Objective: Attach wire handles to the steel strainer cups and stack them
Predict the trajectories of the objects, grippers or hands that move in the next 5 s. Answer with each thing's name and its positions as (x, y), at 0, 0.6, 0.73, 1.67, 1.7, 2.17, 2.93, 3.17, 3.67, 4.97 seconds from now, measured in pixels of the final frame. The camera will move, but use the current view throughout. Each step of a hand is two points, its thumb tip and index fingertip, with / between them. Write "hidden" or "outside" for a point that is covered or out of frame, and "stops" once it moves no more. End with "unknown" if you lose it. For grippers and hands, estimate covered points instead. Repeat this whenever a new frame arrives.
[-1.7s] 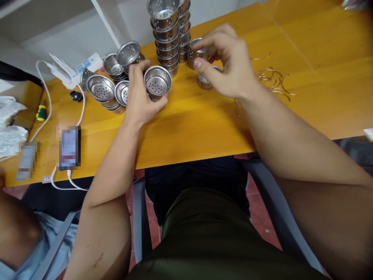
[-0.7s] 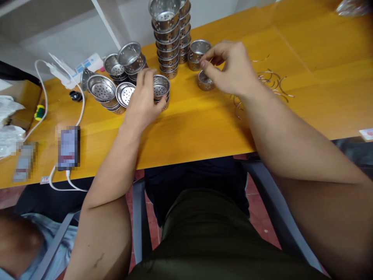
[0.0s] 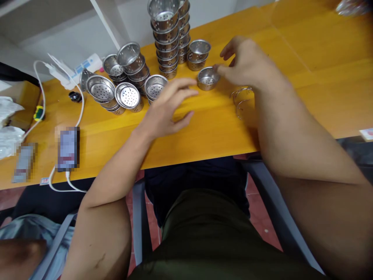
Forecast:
short stack of steel strainer cups: (156, 89) (156, 89) (151, 89) (148, 91) stops
steel strainer cup: (208, 78) (192, 95) (194, 93) (180, 100) (180, 99) (180, 100) (178, 97) stops
curved wire handle: hidden hidden hidden hidden hidden hidden (235, 70) (209, 60) (197, 78) (182, 91)
left hand: (190, 115)/(196, 93) (189, 112)/(184, 88) (188, 107)/(179, 87) (191, 114)/(182, 87) (191, 114)/(182, 87) (190, 115)/(182, 87) (187, 112)/(178, 80) (186, 111)/(180, 82) (183, 115)/(176, 84) (188, 114)/(182, 87)
right hand: (216, 70)/(216, 60) (199, 91)/(194, 87) (199, 90)/(195, 86) (240, 64)/(244, 55) (241, 68)/(248, 56) (246, 82)/(244, 81) (236, 70)/(230, 66) (208, 64)/(209, 65) (194, 81)/(190, 82) (174, 94)/(178, 93)

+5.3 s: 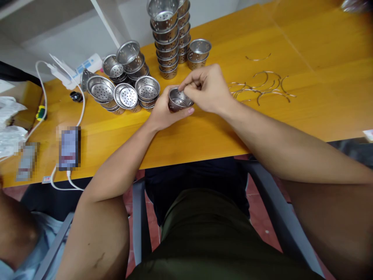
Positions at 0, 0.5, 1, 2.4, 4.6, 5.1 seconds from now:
steel strainer cup: (180, 99) (175, 98) (175, 97) (185, 83) (168, 88) (168, 88)
steel strainer cup: (199, 49) (199, 49) (199, 49) (199, 49) (186, 106) (186, 107)
curved wire handle: (183, 93) (181, 96) (178, 99) hidden hidden hidden
left hand: (189, 114)/(183, 88) (183, 108)/(182, 90) (185, 114)/(180, 89) (198, 119)/(187, 118) (195, 123)/(190, 99) (195, 123)/(190, 101)
right hand: (176, 93)/(179, 94) (179, 105)/(184, 96) (176, 110)/(184, 99) (180, 92)/(183, 86) (233, 86)/(231, 87) (227, 88)/(228, 90)

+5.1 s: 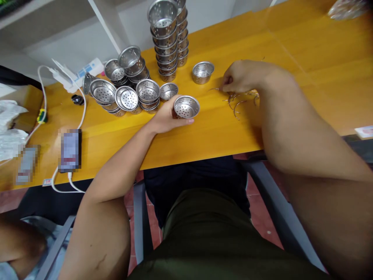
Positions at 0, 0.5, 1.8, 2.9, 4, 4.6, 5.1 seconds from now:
steel strainer cup: (186, 108) (186, 108) (181, 100) (178, 101) stops
curved wire handle: (217, 89) (217, 93) (188, 81) (181, 95) (182, 101) stops
left hand: (195, 124)/(189, 102) (195, 124)/(189, 103) (185, 120)/(183, 89) (188, 112)/(184, 95) (187, 118)/(182, 92) stops
right hand: (225, 89)/(226, 92) (221, 98)/(225, 96) (188, 88)/(182, 87) (174, 95)/(179, 96) (179, 109)/(185, 103) stops

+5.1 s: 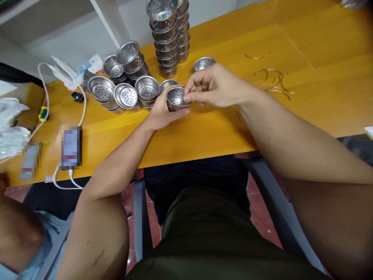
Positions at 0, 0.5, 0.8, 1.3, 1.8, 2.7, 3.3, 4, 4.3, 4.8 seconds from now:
steel strainer cup: (177, 98) (177, 98) (177, 98) (175, 92) (178, 93) (176, 91) (174, 90) (182, 70) (185, 58) (166, 85)
curved wire handle: (182, 98) (182, 98) (182, 98) (181, 98) (183, 97) (181, 96) (180, 89) hidden hidden hidden
left hand: (185, 117)/(182, 87) (184, 116)/(182, 87) (185, 115)/(182, 86) (184, 112)/(175, 73) (186, 109)/(181, 72) (186, 107)/(179, 68) (187, 106)/(173, 66) (193, 113)/(188, 87) (196, 132)/(199, 124) (196, 129)/(199, 120)
right hand: (180, 105)/(186, 99) (180, 108)/(185, 100) (181, 110)/(185, 101) (184, 108)/(181, 109) (186, 111)/(184, 111) (184, 102)/(184, 109) (185, 105)/(182, 95) (187, 87)/(186, 81) (187, 72)/(187, 67) (166, 102)/(167, 82)

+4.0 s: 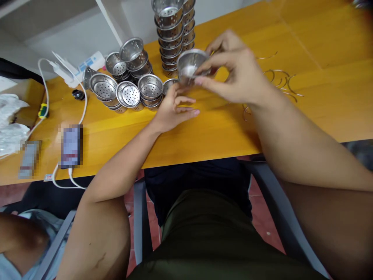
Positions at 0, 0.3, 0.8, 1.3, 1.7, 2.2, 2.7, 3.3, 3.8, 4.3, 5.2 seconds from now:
steel strainer cup: (192, 67) (191, 56) (170, 84) (172, 79) stops
steel strainer cup: (210, 63) (210, 63) (210, 63) (207, 68) (192, 99) (189, 101) (188, 99) (186, 97) stops
curved wire handle: hidden hidden hidden hidden hidden hidden hidden hidden (218, 92) (215, 72) (193, 79)
left hand: (196, 113)/(191, 87) (199, 133)/(202, 124) (199, 130)/(203, 121) (195, 121)/(197, 113) (200, 118)/(198, 88) (196, 117)/(189, 90) (195, 118)/(188, 87) (197, 115)/(192, 82) (193, 113)/(188, 79) (192, 114)/(184, 82) (187, 116)/(187, 85)
right hand: (192, 86)/(191, 80) (192, 71)/(191, 66) (169, 101)/(170, 81) (211, 81)/(203, 81) (194, 111)/(199, 108) (234, 90)/(239, 90) (225, 95)/(230, 92) (226, 95)/(228, 96) (218, 98)/(222, 94) (225, 76)/(217, 75) (189, 86)/(192, 83)

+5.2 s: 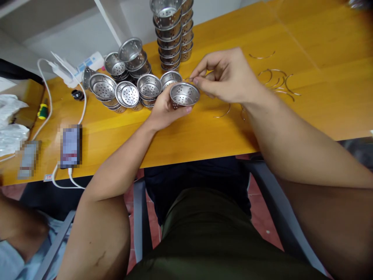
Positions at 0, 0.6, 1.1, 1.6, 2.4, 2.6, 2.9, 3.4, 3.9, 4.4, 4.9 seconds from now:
steel strainer cup: (184, 95) (185, 95) (185, 99) (183, 99) (180, 98) (178, 94) (178, 94) (179, 93) (192, 59) (173, 79) (173, 78)
curved wire handle: (191, 79) (185, 83) (186, 93) (188, 102) (186, 97) (186, 93) (181, 96) hidden hidden hidden hidden
right hand: (188, 85)/(190, 83) (182, 91)/(185, 89) (177, 91)/(184, 93) (190, 109)/(194, 101) (184, 105)/(185, 93) (185, 99)/(186, 96) (184, 117)/(177, 102) (182, 112)/(178, 102) (186, 79)/(190, 46) (170, 97)/(168, 64) (168, 101)/(165, 77)

